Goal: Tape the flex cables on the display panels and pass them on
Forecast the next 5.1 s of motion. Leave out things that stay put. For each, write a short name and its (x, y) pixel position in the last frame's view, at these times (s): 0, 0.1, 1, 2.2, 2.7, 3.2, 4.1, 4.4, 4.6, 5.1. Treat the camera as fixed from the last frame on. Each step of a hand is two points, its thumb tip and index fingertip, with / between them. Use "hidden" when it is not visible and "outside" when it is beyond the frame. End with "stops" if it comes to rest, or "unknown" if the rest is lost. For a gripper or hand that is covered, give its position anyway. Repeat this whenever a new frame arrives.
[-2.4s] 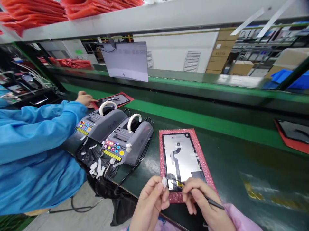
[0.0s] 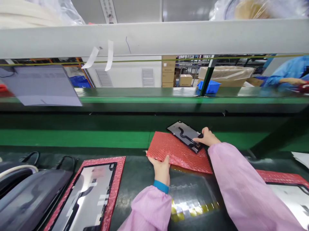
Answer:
black tweezers: hidden hidden (212, 193) (162, 214) (147, 191) (147, 188) (202, 184) (240, 219) (236, 221) (234, 219)
display panel with flex cable: (186, 136) (185, 137) (180, 181) (149, 207) stops
red bubble wrap sleeve: (178, 154) (176, 153) hidden (149, 211) stops
white tape strip: (146, 153) (144, 152) hidden (139, 229) (134, 204) (134, 205) (138, 204) stops
right hand: (194, 139)/(201, 133) (194, 140)/(201, 133) (197, 189)/(210, 189) (136, 226)/(162, 215) (134, 207)/(144, 198) (134, 201)/(143, 196) (202, 176)/(193, 174) (219, 204)/(226, 213) (215, 209)/(223, 215) (212, 206)/(220, 215)

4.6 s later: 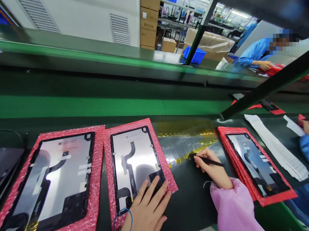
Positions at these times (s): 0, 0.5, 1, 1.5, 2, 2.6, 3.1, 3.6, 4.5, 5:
black tweezers: (208, 160) (207, 159) (207, 162) (207, 162) (176, 198) (162, 206) (162, 207) (179, 198) (159, 97) (171, 98)
display panel with flex cable: (136, 167) (136, 167) (136, 167) (136, 167) (136, 167) (136, 167) (136, 167) (136, 167) (133, 94) (124, 81)
red bubble wrap sleeve: (137, 169) (137, 169) (137, 169) (137, 169) (137, 169) (137, 169) (137, 169) (137, 169) (131, 95) (117, 80)
display panel with flex cable: hidden (226, 102) (226, 102) (226, 102) (226, 102) (226, 102) (226, 102) (226, 102) (226, 102) (206, 89)
red bubble wrap sleeve: hidden (225, 107) (225, 107) (225, 107) (225, 107) (225, 107) (225, 107) (225, 107) (225, 107) (201, 99)
small yellow tape piece: hidden hidden (186, 158) (186, 159) (148, 205) (136, 201) (136, 200) hidden hidden hidden
left hand: (161, 210)/(173, 191) (160, 210)/(175, 192) (161, 212)/(174, 193) (162, 212)/(173, 193) (128, 228)/(145, 218) (124, 217)/(136, 205) (125, 217)/(137, 202) (124, 215)/(142, 199) unknown
right hand: (194, 156)/(197, 159) (192, 155)/(196, 160) (192, 157)/(197, 161) (192, 157)/(198, 162) (161, 196)/(169, 201) (144, 200)/(151, 207) (142, 200)/(149, 209) (164, 178)/(164, 177) (155, 95)/(157, 93) (203, 105)/(199, 104)

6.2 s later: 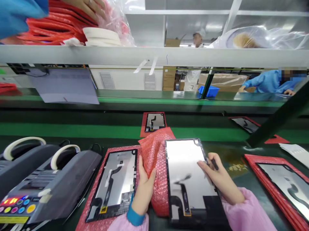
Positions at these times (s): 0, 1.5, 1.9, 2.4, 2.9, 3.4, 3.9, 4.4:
black tweezers: (210, 162) (230, 186) (233, 189) (230, 188) (194, 206) (187, 208) (188, 211) (188, 212)
display panel with flex cable: (192, 182) (169, 179) stops
red bubble wrap sleeve: (157, 167) (171, 183) stops
small yellow tape piece: hidden (209, 182) (209, 182) (208, 184) (173, 205) (166, 203) stops
left hand: (155, 168)/(141, 154) (161, 219)/(175, 206) (160, 220)/(175, 208) (160, 220)/(175, 209) (160, 219)/(167, 203) (160, 219)/(165, 200) (160, 220)/(166, 202) (160, 220)/(166, 202)
right hand: (199, 160)/(210, 161) (214, 178)/(221, 187) (216, 180)/(222, 189) (213, 180)/(219, 189) (180, 197)/(187, 210) (172, 197)/(178, 211) (173, 201)/(179, 212) (173, 200)/(179, 212)

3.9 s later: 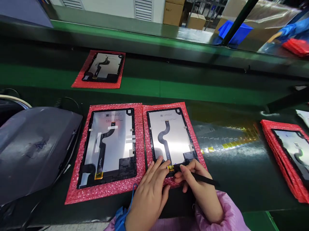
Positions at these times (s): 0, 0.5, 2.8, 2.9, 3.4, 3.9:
black tweezers: (197, 176) (197, 177) (184, 228) (186, 219) (222, 198) (182, 143)
white tape strip: hidden hidden (132, 209) (142, 206) (160, 210) (158, 177)
left hand: (163, 182)/(171, 167) (164, 182)/(171, 168) (125, 219)/(132, 214) (136, 217)/(142, 212) outside/(161, 227) (150, 188)/(156, 177)
right hand: (179, 167)/(184, 175) (180, 167)/(184, 175) outside/(158, 218) (166, 215)/(163, 209) (206, 190)/(200, 188) (163, 154)/(176, 147)

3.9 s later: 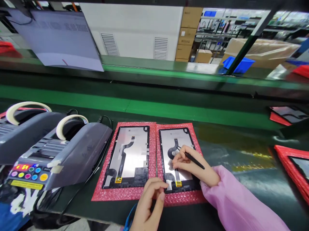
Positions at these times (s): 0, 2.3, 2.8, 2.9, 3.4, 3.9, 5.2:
black tweezers: (190, 157) (187, 127) (218, 116) (225, 114) (260, 101) outside outside
display panel with flex cable: (290, 114) (290, 114) (290, 114) (296, 101) (266, 76) hidden (302, 156)
red bubble wrap sleeve: (281, 119) (281, 119) (281, 119) (278, 113) (258, 97) (280, 131) (195, 183)
left hand: (161, 193)/(167, 185) (175, 178)/(172, 165) unknown
right hand: (173, 164)/(185, 160) (180, 125)/(185, 125) (245, 122)/(246, 120) (246, 117)/(249, 114) (248, 102)/(253, 102) (292, 137)/(269, 130) outside

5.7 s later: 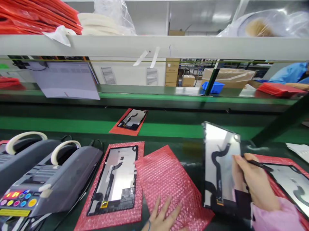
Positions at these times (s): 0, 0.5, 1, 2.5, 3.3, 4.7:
black tweezers: (256, 164) (182, 161) (226, 173) (225, 191) (226, 191) outside
display panel with flex cable: (225, 170) (170, 184) stops
small yellow tape piece: hidden hidden hidden (203, 183) (204, 182) (169, 215)
right hand: (233, 154)/(242, 161) (173, 161)/(182, 162) (216, 164)/(210, 167) (212, 182)/(217, 191) (210, 181)/(216, 190) (178, 217)/(180, 230)

